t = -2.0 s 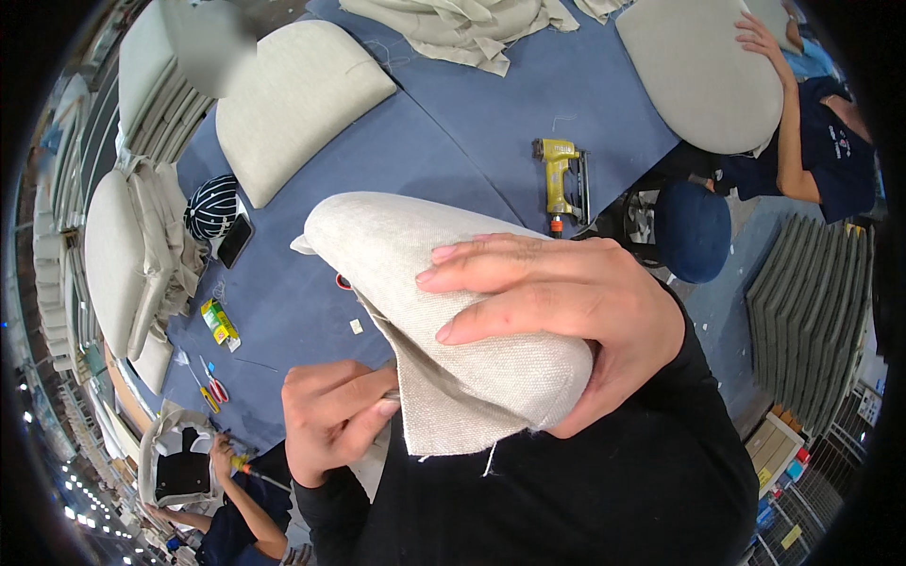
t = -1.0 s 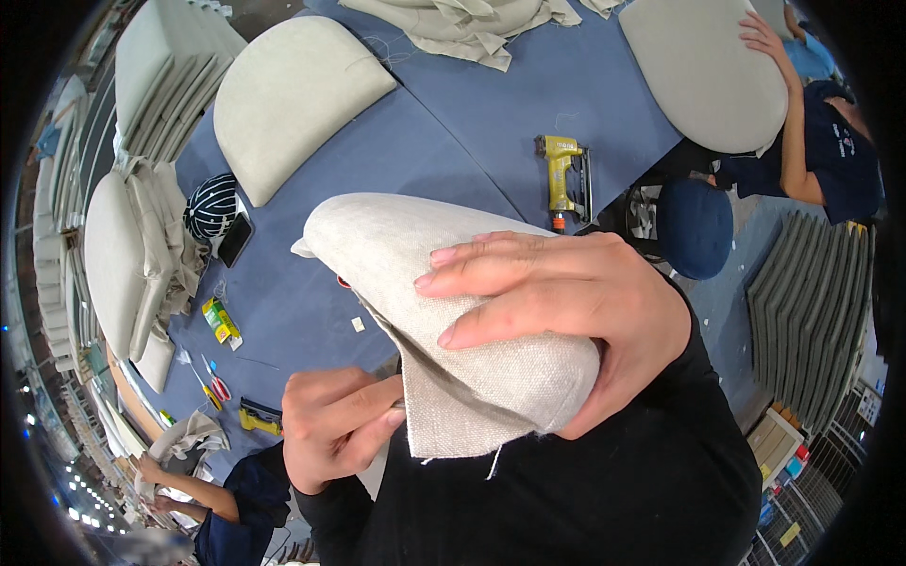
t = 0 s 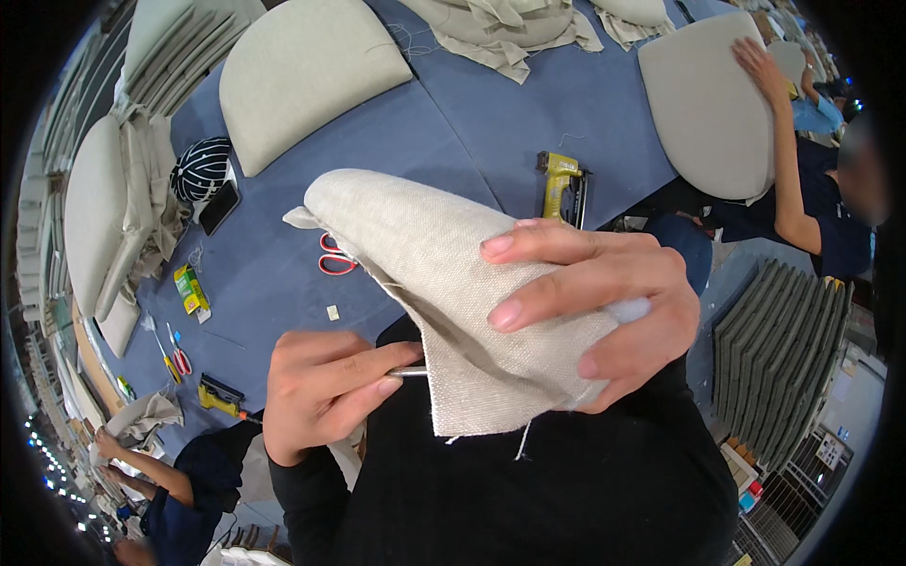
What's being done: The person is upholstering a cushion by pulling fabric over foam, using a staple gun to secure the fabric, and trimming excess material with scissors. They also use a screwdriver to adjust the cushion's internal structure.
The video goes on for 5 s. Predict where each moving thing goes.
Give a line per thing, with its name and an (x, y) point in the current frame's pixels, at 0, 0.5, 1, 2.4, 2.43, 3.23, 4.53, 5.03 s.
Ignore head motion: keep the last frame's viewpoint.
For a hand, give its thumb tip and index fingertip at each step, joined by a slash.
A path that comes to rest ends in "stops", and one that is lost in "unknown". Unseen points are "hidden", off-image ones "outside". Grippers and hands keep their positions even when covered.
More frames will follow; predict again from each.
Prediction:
beige fabric-covered seat cushion: (453, 280) (462, 289) (463, 299) (462, 210) (462, 210) (468, 249) (446, 288) (440, 284)
yellow-handled screwdriver: (396, 372) (368, 384) (355, 364) (433, 249) (432, 246) (407, 332) (375, 379) (366, 369)
wad of white fiber stuffing: (628, 308) (636, 315) (649, 173) (651, 162) (650, 160) (656, 290) (621, 351) (623, 350)
left hand: (398, 379)/(412, 350) (371, 398)/(384, 374) (348, 383)/(356, 354) (432, 262)/(430, 253) (431, 261)/(429, 252) (412, 336)/(408, 314) (398, 388)/(382, 364) (391, 382)/(376, 364)
right hand: (563, 420)/(584, 360) (581, 400)/(583, 347) (547, 326)/(505, 295) (567, 147)/(558, 135) (565, 146)/(556, 134) (577, 375)/(583, 287) (538, 428)/(536, 352) (541, 425)/(546, 344)

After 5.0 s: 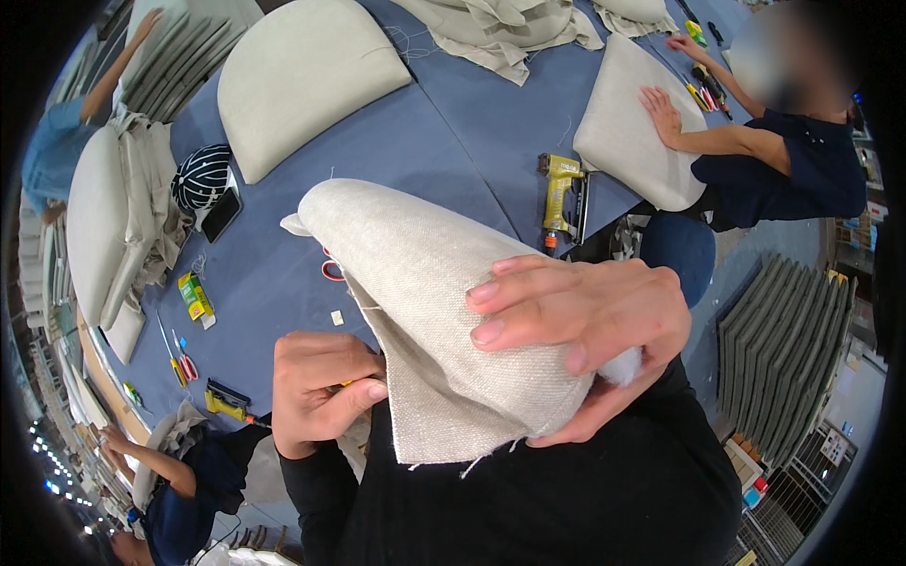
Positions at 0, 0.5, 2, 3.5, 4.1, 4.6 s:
beige fabric-covered seat cushion: (442, 297) (441, 293) (482, 292) (479, 306) (467, 225) (484, 225)
yellow-handled screwdriver: (371, 378) (376, 389) (515, 67) (535, 107) (522, 290) (468, 273)
wad of white fiber stuffing: (620, 365) (620, 360) (525, 110) (559, 139) hidden hidden
left hand: (395, 391)/(380, 373) (400, 399)/(387, 375) (532, 118)/(500, 118) (533, 138)/(509, 120) (520, 287)/(506, 280) (471, 289)/(462, 281)
right hand: (541, 433)/(541, 368) (543, 430)/(542, 355) (558, 94)/(520, 82) (573, 320)/(562, 303) (598, 223)/(612, 224) (596, 204)/(617, 184)

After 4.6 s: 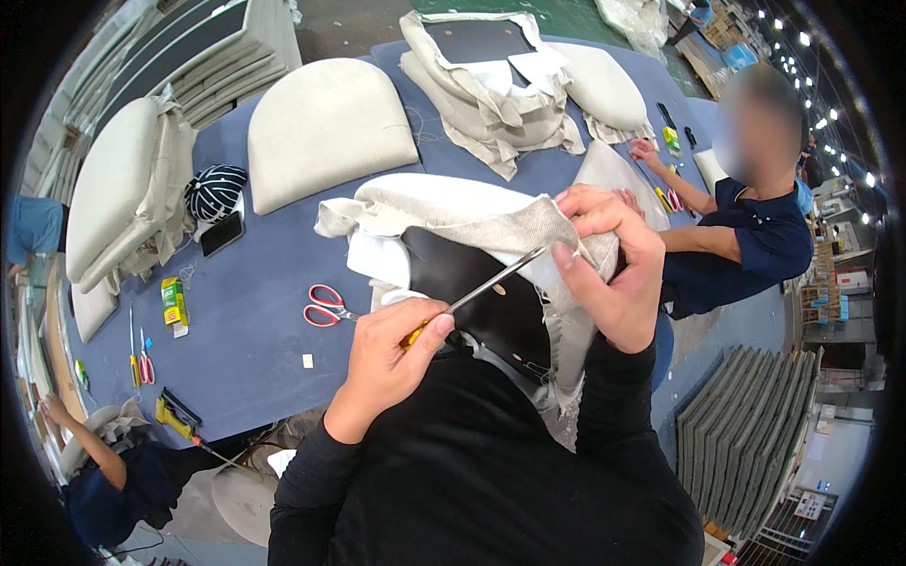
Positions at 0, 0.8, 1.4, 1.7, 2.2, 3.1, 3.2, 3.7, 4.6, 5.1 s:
beige fabric-covered seat cushion: (474, 265) (470, 258) (478, 266) (478, 270) (473, 284) (460, 307) (460, 307) (461, 312) (463, 323) (461, 321)
yellow-handled screwdriver: (453, 308) (462, 301) (459, 327) (438, 342) (425, 345) (405, 354) (402, 352) (408, 367) (402, 388) (405, 402)
left hand: (454, 320)/(447, 316) (461, 308)/(452, 309) (456, 334)/(449, 332) (441, 345)/(432, 341) (426, 351)/(417, 340) (411, 363)/(395, 341) (408, 362)/(394, 341) (413, 373)/(399, 354) (411, 394)/(396, 379) (414, 408)/(400, 398)
right hand: (558, 251)/(573, 237) (571, 255)/(573, 243) (568, 353)/(589, 255) (554, 374)/(586, 285) (538, 390)/(564, 321) (532, 402)/(553, 361) (534, 399)/(556, 362) (530, 409)/(567, 369) (527, 420)/(583, 332) (528, 426)/(578, 331)

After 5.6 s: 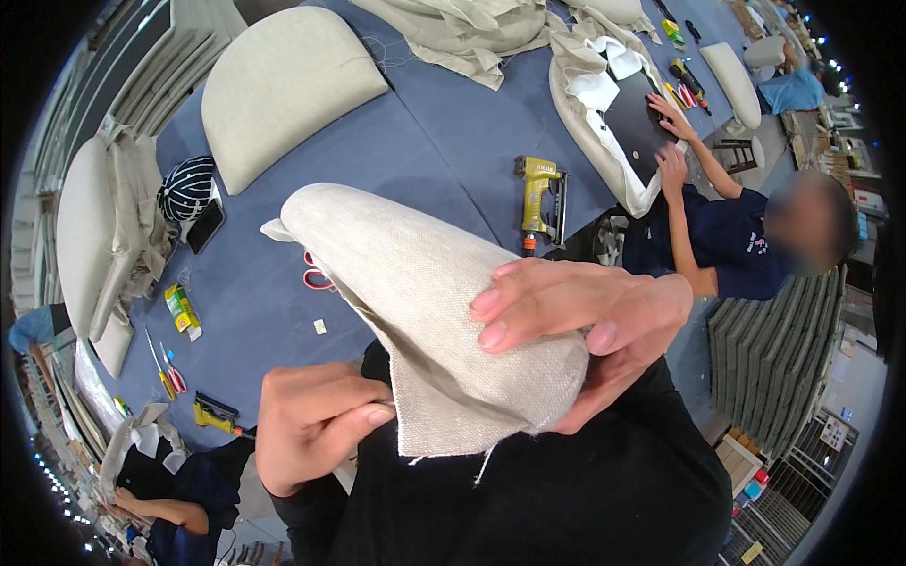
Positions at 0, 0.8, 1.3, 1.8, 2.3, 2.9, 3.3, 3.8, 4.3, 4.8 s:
beige fabric-covered seat cushion: (436, 304) (465, 296) (482, 271) (484, 220) (425, 221) (428, 200) (483, 193) (490, 219) (479, 220) (469, 254)
yellow-handled screwdriver: (382, 402) (284, 228) (566, 79) (247, 226) (410, 237) (425, 270) (421, 250) (410, 255) (427, 296) (423, 337)
wad of white fiber stuffing: hidden hidden hidden (355, 153) (471, 225) hidden hidden hidden hidden hidden
left hand: (391, 413)/(383, 395) (335, 254)/(303, 211) (539, 119)/(515, 96) (364, 175)/(343, 139) (463, 244)/(420, 212) (416, 280)/(417, 266) (406, 265)/(410, 251) (388, 250)/(396, 250) (411, 306)/(411, 294) (414, 346)/(419, 329)
right hand: (532, 423)/(586, 347) (580, 368)/(575, 266) (649, 97)/(535, 50) (558, 240)/(578, 221) (494, 190)/(502, 165) (517, 129)/(533, 112) (502, 174)/(499, 151) (510, 239)/(512, 217) (554, 312)/(577, 188) (548, 359)/(572, 277)

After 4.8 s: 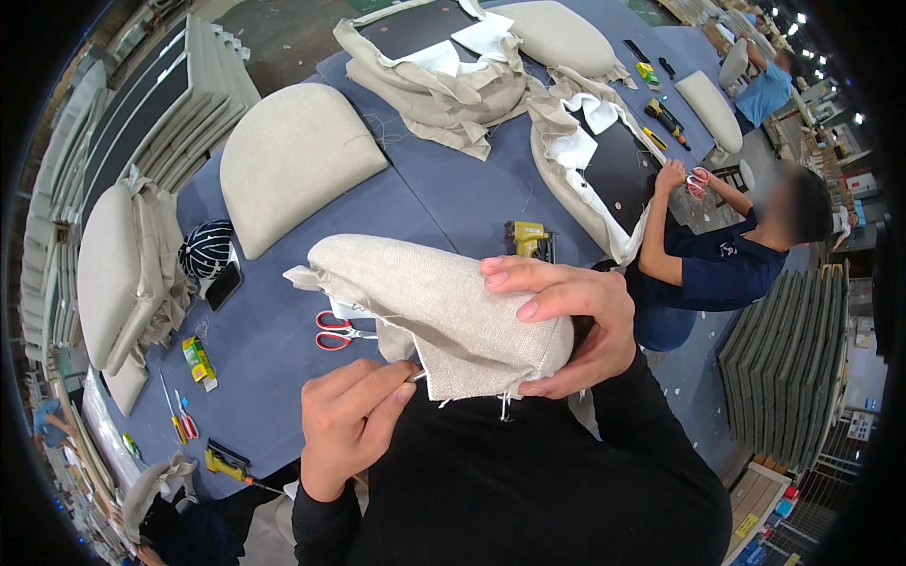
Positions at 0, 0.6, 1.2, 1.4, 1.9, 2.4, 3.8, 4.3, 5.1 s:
beige fabric-covered seat cushion: (446, 308) (439, 314) (430, 315) (436, 318) (420, 254) (406, 250) (402, 272) stops
yellow-handled screwdriver: (413, 378) (402, 380) (392, 385) (365, 385) (315, 354) (320, 338) (335, 356) stops
left hand: (406, 385)/(410, 371) (395, 385)/(397, 375) (386, 392)/(387, 380) (352, 383)/(352, 377) (333, 366)/(310, 346) (301, 350)/(316, 342) (455, 335)/(456, 321) (541, 383)/(536, 378) (570, 376)/(552, 378)
right hand: (517, 391)/(515, 316) (515, 392)/(518, 333) (500, 392)/(496, 335) (500, 388)/(506, 286) (495, 275)/(518, 184) (423, 355)/(366, 340) (558, 361)/(553, 347) (592, 351)/(579, 361) (477, 372)/(470, 372)

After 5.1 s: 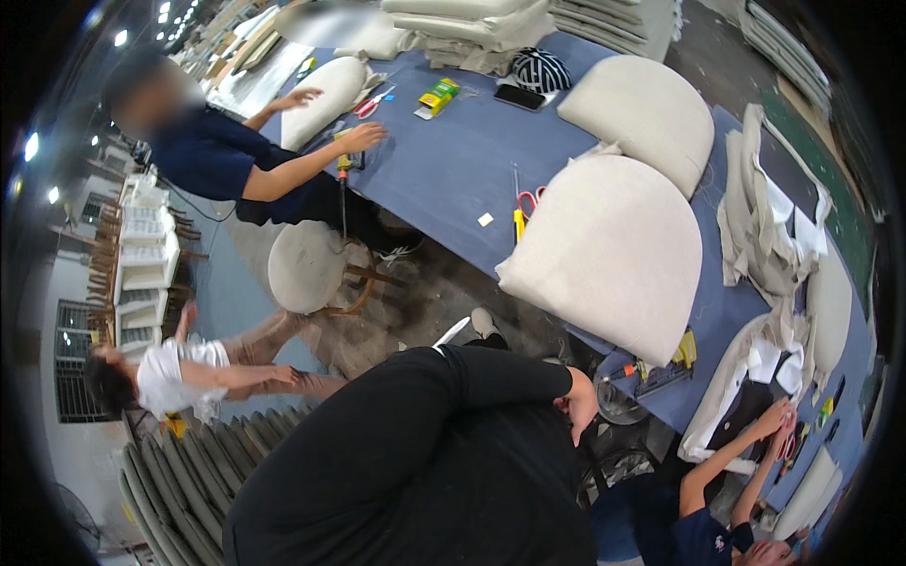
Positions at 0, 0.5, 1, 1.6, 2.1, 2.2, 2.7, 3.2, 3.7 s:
left hand: (568, 446)/(559, 431) (553, 395)/(557, 395) (500, 366)/(500, 365) (420, 392)/(409, 408) (459, 303)/(458, 280) (457, 282)/(463, 261) (468, 267)/(481, 230) (544, 298)/(557, 265) (596, 337)/(598, 331)
right hand: (557, 350)/(547, 347) (552, 331)/(548, 330) (529, 307)/(533, 306) (500, 344)/(507, 332) (501, 312)/(518, 288) (498, 300)/(519, 275) (501, 291)/(538, 260) (585, 352)/(611, 329) (589, 349)/(594, 350)

